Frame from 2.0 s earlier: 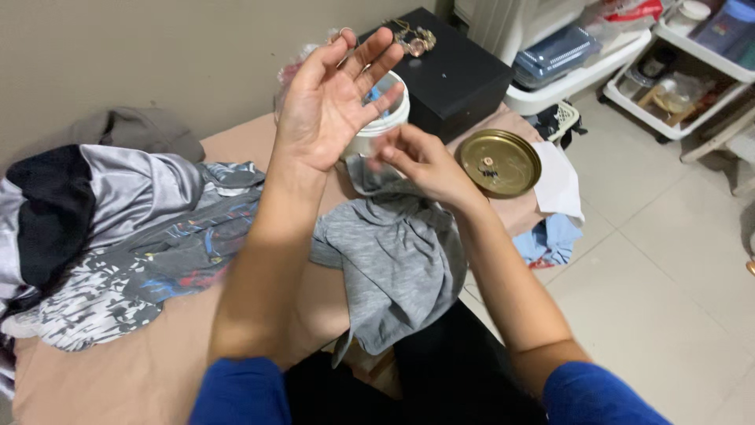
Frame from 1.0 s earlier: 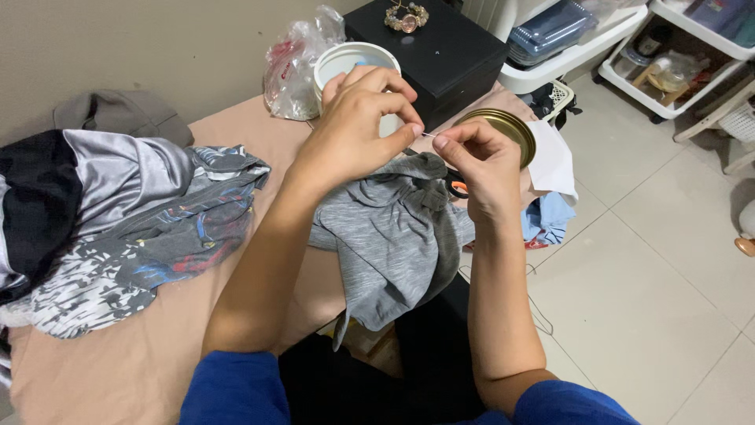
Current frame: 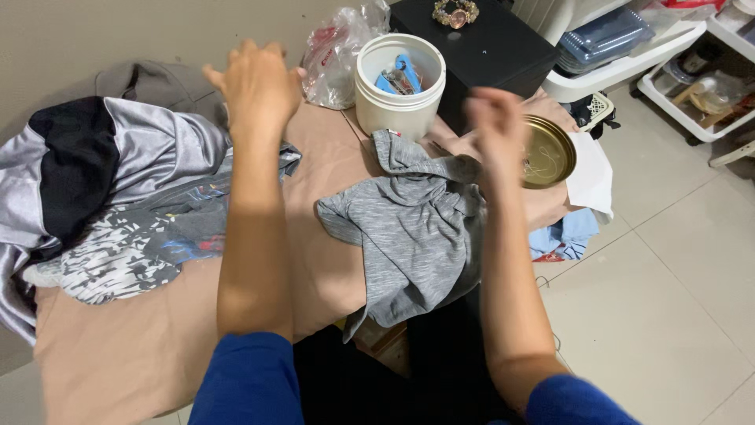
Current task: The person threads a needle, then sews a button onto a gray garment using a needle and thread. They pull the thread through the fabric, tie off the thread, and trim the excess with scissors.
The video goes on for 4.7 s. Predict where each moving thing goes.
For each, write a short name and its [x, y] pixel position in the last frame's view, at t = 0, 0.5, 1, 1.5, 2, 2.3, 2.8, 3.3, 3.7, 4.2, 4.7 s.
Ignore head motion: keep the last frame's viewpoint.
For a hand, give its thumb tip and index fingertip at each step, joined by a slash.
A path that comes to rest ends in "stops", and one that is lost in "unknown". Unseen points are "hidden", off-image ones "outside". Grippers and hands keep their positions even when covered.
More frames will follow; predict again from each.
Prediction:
white plastic tub: [400, 89] [397, 85] [407, 96] [411, 93] [408, 92] [422, 93] [418, 91] [424, 97] stops
blue handheld sewing machine: [400, 76] [400, 76] [400, 76] [400, 76] [415, 91] [441, 103] [437, 90] stops
white thread spool: hidden [413, 127] [413, 127] [413, 127] [413, 127] [419, 131] [430, 136] [423, 144] stops
left hand: [301, 73]/[281, 61] [365, 97]/[354, 60] [372, 114]/[357, 63] [410, 140]/[406, 126] [395, 140]/[390, 119] [405, 112]/[402, 106] [431, 120]/[418, 125] [402, 113]/[410, 94] [396, 129]/[396, 120] [386, 142]/[384, 128] [397, 116]/[393, 110]
right hand: [474, 109]/[481, 102] [413, 141]/[416, 131] [414, 159]/[413, 149] [421, 160]/[414, 154] [417, 163]/[413, 152] [417, 162]/[414, 149] [418, 156]/[418, 148] [415, 151]/[431, 136] stops

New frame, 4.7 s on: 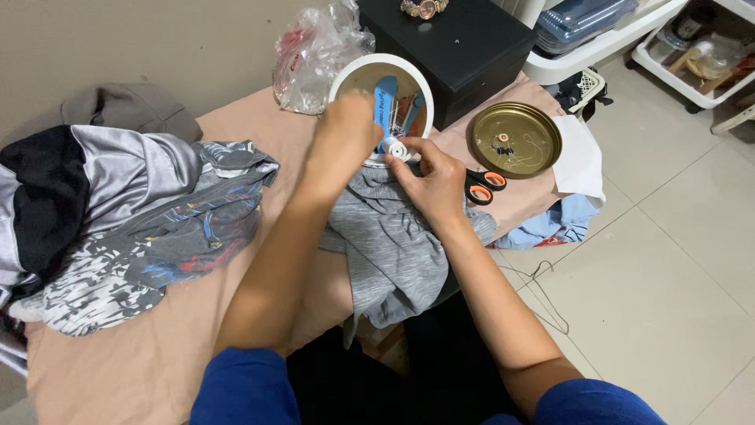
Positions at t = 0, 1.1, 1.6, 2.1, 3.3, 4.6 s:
white thread spool: [396, 149] [398, 141] [399, 97] hidden [404, 87] [404, 87]
small bobbin of pale gray thread: hidden [379, 72] [369, 58] [381, 70] hidden hidden
left hand: [371, 121]/[366, 115] [368, 67]/[386, 59] [356, 54]/[377, 46] [382, 74]/[389, 59] [376, 97]/[375, 66] [455, 150]/[454, 145]
right hand: [389, 157]/[403, 140] [393, 146]/[406, 130] [393, 106]/[405, 93] [394, 82]/[392, 79] [436, 100]/[428, 107] [486, 153]/[475, 159]

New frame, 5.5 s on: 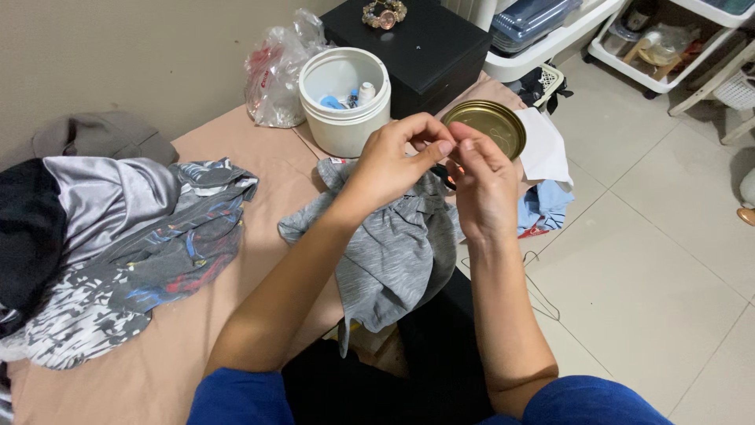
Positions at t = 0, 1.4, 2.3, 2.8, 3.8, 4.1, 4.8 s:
black and orange scissors: [444, 175] [437, 172] [425, 156] [446, 141] [432, 190] stops
sewing needle: hidden [411, 99] [423, 102] [429, 108] [425, 92] [430, 99] [454, 110]
left hand: [453, 145]/[445, 143] [403, 103]/[401, 103] [415, 109]/[413, 109] [421, 115]/[417, 114] [412, 103]/[418, 106] [415, 109]/[420, 110] [437, 116]/[442, 121]
right hand: [471, 141]/[456, 129] [442, 194]/[449, 163] [394, 194]/[410, 142] [416, 174]/[430, 140] [429, 205]/[438, 188] [437, 143]/[437, 117] [435, 146]/[443, 106]

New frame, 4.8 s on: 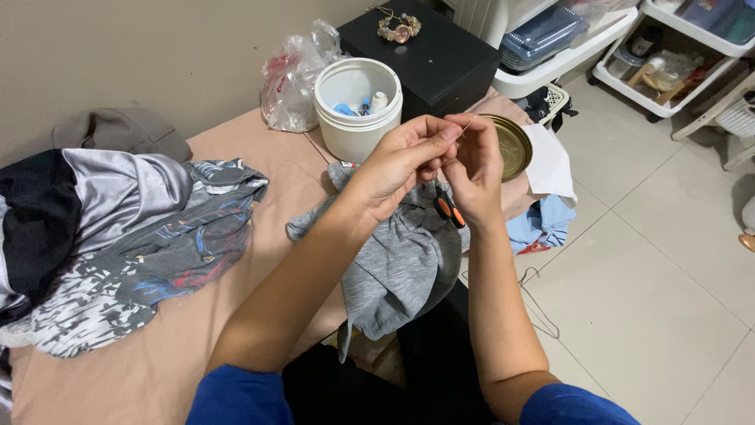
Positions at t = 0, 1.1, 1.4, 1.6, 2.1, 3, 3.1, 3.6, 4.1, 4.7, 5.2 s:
sewing needle: [465, 125] [457, 107] [458, 117] hidden hidden hidden hidden hidden hidden hidden hidden
left hand: [449, 129]/[453, 135] [435, 117]/[441, 119] [438, 125]/[443, 114] [441, 127]/[461, 123] [452, 137]/[458, 129] [469, 161]/[470, 156] stops
right hand: [445, 158]/[454, 121] [442, 158]/[453, 141] [446, 155]/[453, 145] [472, 149]/[473, 151] [518, 147]/[512, 149] [491, 149]/[486, 149] stops

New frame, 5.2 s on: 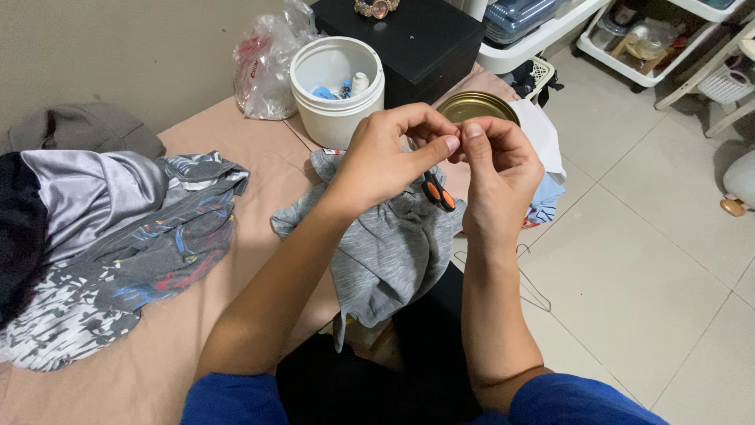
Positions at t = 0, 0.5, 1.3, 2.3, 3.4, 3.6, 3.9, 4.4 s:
left hand: [455, 141]/[454, 134] [454, 143]/[453, 134] [442, 134]/[438, 123] [411, 124]/[407, 118] [342, 106]/[343, 69] [333, 92]/[342, 72] [333, 97]/[342, 87] [344, 93]/[323, 66]
right hand: [474, 128]/[468, 127] [474, 127]/[467, 125] [468, 125]/[459, 128] [437, 140]/[438, 129] [397, 56]/[388, 47] [347, 34]/[338, 29] [332, 17]/[322, 13] [352, 18]/[343, 9]

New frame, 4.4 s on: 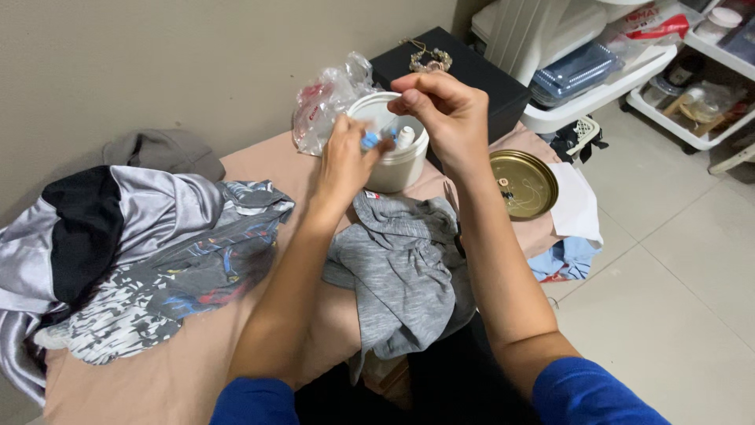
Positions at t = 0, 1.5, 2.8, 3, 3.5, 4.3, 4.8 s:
small bobbin of pale gray thread: hidden [386, 118] [366, 97] [377, 125] [387, 120] [405, 110] [416, 133]
sewing needle: hidden hidden [642, 167] [674, 172] hidden hidden hidden
left hand: [390, 145]/[375, 121] [390, 129]/[395, 108] [376, 106]/[365, 90] [379, 134]/[376, 115] [379, 151]/[375, 136] [411, 117]/[412, 105] [417, 143]/[419, 122]
right hand: [407, 91]/[400, 83] [544, 109]/[538, 100] [618, 166]/[615, 156] [651, 168]/[644, 162] [693, 169]/[696, 157] [433, 144]/[429, 134] [466, 124]/[451, 119]

